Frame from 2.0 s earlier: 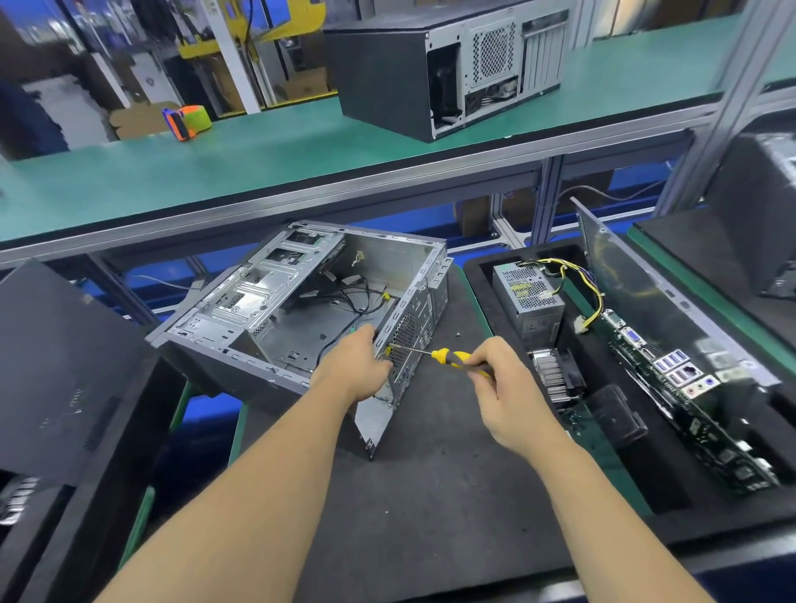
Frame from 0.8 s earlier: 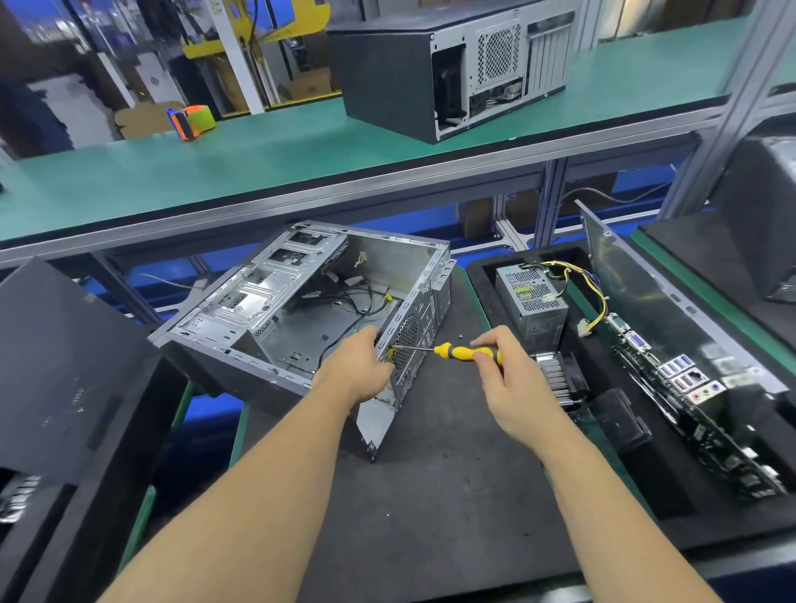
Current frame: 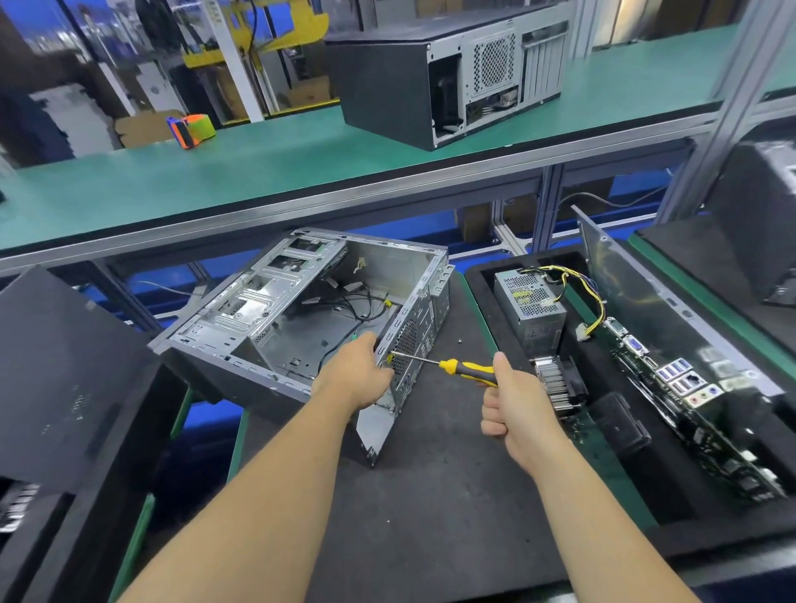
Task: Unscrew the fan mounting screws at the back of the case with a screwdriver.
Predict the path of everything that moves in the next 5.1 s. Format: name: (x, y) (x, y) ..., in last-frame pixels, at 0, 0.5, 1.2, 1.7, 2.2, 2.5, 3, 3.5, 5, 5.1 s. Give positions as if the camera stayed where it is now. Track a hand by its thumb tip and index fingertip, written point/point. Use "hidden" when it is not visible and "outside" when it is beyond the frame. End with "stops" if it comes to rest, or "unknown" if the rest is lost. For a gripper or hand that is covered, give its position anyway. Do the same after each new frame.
left hand: (389, 369)/(381, 354) (387, 368)/(380, 354) (388, 368)/(380, 355) (386, 368)/(378, 355) (387, 368)/(374, 359) (387, 368)/(376, 357) (387, 367)/(378, 355) (388, 368)/(376, 358) (390, 355)/(394, 331) (391, 353)/(396, 338)
right hand: (496, 353)/(462, 379) (480, 379)/(474, 369) (481, 370)/(474, 373) (482, 350)/(484, 369) (498, 339)/(477, 358) (477, 362)/(473, 374) (488, 342)/(479, 368) (467, 386)/(462, 369) (480, 356)/(472, 364) (479, 362)/(473, 360)

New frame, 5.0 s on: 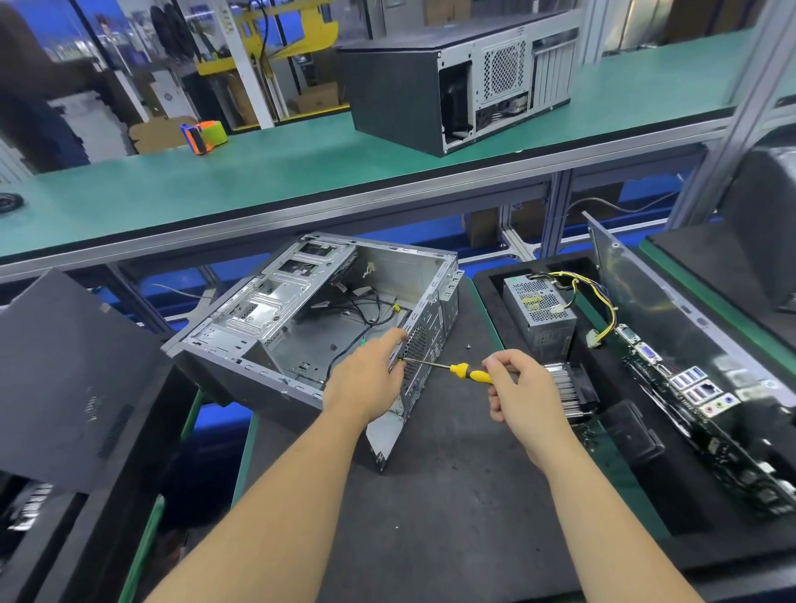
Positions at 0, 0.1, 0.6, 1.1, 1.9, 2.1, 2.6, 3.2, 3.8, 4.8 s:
yellow and black screwdriver: (461, 370) (463, 370) (484, 362) (518, 368) (494, 391) (469, 407) (457, 414) (456, 420) (457, 420) (457, 408)
left hand: (400, 360)/(404, 336) (401, 358)/(406, 343) (400, 355)/(401, 355) (476, 386)/(465, 382) (404, 334)/(406, 314) (397, 339)/(390, 345) (392, 339)/(393, 360) (392, 340)/(392, 362) (393, 339)/(392, 360) (407, 346)/(394, 357)
right hand: (490, 362)/(482, 370) (489, 368)/(484, 365) (509, 376)/(506, 370) (544, 381)/(533, 378) (517, 401)/(504, 399) (479, 407)/(481, 412) (469, 418)/(469, 422) (466, 424)/(468, 429) (467, 424)/(467, 428) (488, 407)/(484, 424)

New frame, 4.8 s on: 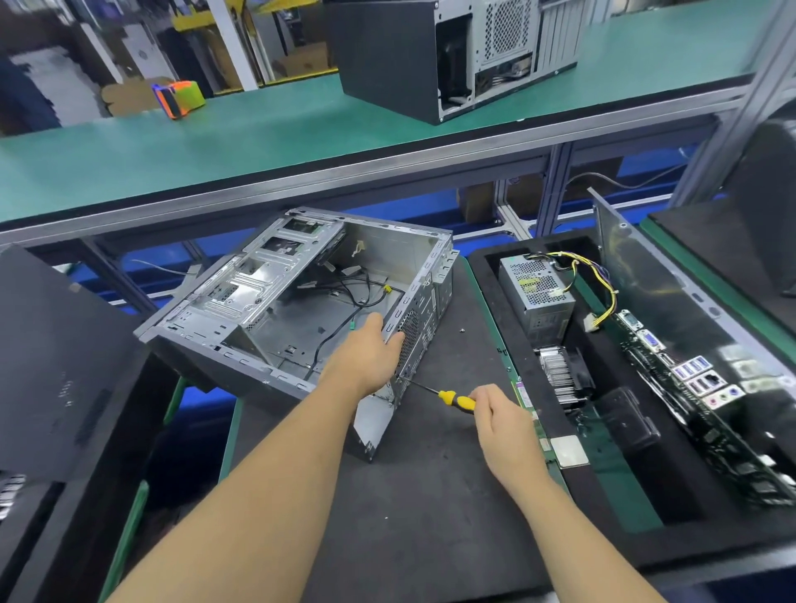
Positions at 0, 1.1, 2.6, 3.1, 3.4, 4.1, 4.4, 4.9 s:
left hand: (397, 332)/(383, 343) (396, 333)/(383, 341) (398, 331)/(384, 341) (398, 343)/(386, 340) (399, 343)/(387, 344) (397, 347)/(384, 345) (397, 347)/(387, 349) (390, 356)/(392, 343)
right hand: (481, 396)/(477, 413) (489, 376)/(476, 382) (500, 379)/(475, 400) (481, 398)/(474, 391) (493, 377)/(474, 404) (473, 382)/(473, 364) (486, 385)/(476, 396) (488, 382)/(475, 406)

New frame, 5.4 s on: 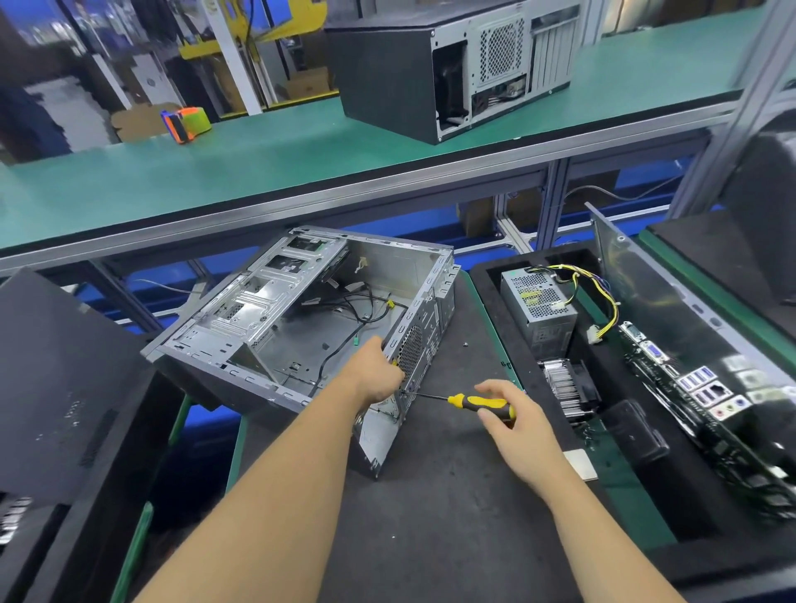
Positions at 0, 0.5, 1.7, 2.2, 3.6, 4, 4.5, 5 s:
yellow and black screwdriver: (459, 400) (458, 407) (460, 407) (461, 399) (462, 404) (462, 408) (461, 412) (470, 413)
left hand: (392, 376)/(393, 353) (393, 376)/(396, 354) (392, 375)/(397, 355) (393, 373)/(393, 354) (397, 372)/(397, 353) (398, 370)/(397, 353) (408, 341)/(402, 353) (398, 335)/(384, 326)
right hand: (480, 414)/(474, 396) (481, 409)/(475, 418) (499, 392)/(487, 412) (485, 399)/(483, 389) (489, 405)/(481, 408) (489, 401)/(478, 413) (485, 408)/(477, 416) (494, 417)/(485, 418)

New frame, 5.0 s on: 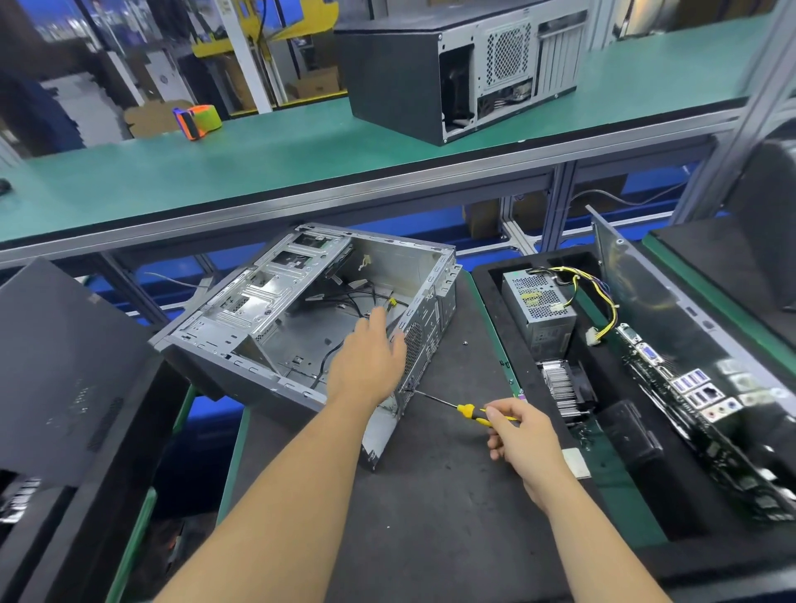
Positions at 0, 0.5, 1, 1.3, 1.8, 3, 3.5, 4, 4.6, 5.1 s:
yellow and black screwdriver: (468, 410) (481, 410) (485, 409) (474, 419) hidden (477, 421) stops
left hand: (399, 331)/(385, 322) (420, 399)/(434, 381) (405, 414)/(416, 404) (425, 433)/(417, 431) (404, 361)/(412, 344) (414, 353)/(403, 314) stops
right hand: (490, 414)/(482, 415) (504, 412)/(495, 416) (490, 417)/(498, 425) (472, 431)/(482, 429) (437, 393)/(438, 394) (517, 372)/(510, 373) (526, 371)/(529, 375) (514, 385)/(512, 376) (521, 392)/(521, 391) (513, 367)/(520, 369)

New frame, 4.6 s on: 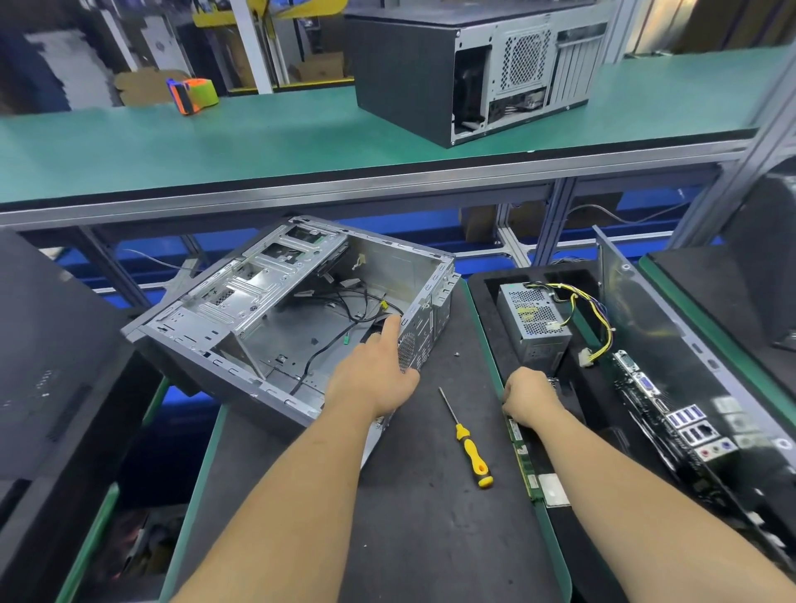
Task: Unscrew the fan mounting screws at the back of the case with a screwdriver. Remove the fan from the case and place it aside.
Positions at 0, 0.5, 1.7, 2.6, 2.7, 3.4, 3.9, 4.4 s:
open metal computer case: (302, 318) (302, 318) (301, 321) (298, 320) (298, 320) (358, 338) stops
yellow and black screwdriver: (464, 436) (464, 436) (464, 436) (422, 268) (419, 270) (470, 313) (504, 297) (499, 444)
left hand: (406, 367)/(397, 324) (405, 369)/(397, 324) (395, 359)/(389, 346) (392, 367)/(382, 356) (393, 365)/(380, 358) (334, 356)/(326, 372) (343, 377)/(327, 393) (338, 376)/(328, 396)
right hand: (510, 409)/(510, 408) (504, 383)/(511, 386) (464, 415)/(484, 430) (417, 279)/(443, 292) (416, 279)/(439, 293) (471, 324)/(477, 326) (486, 306)/(484, 321) (494, 430)/(496, 445)

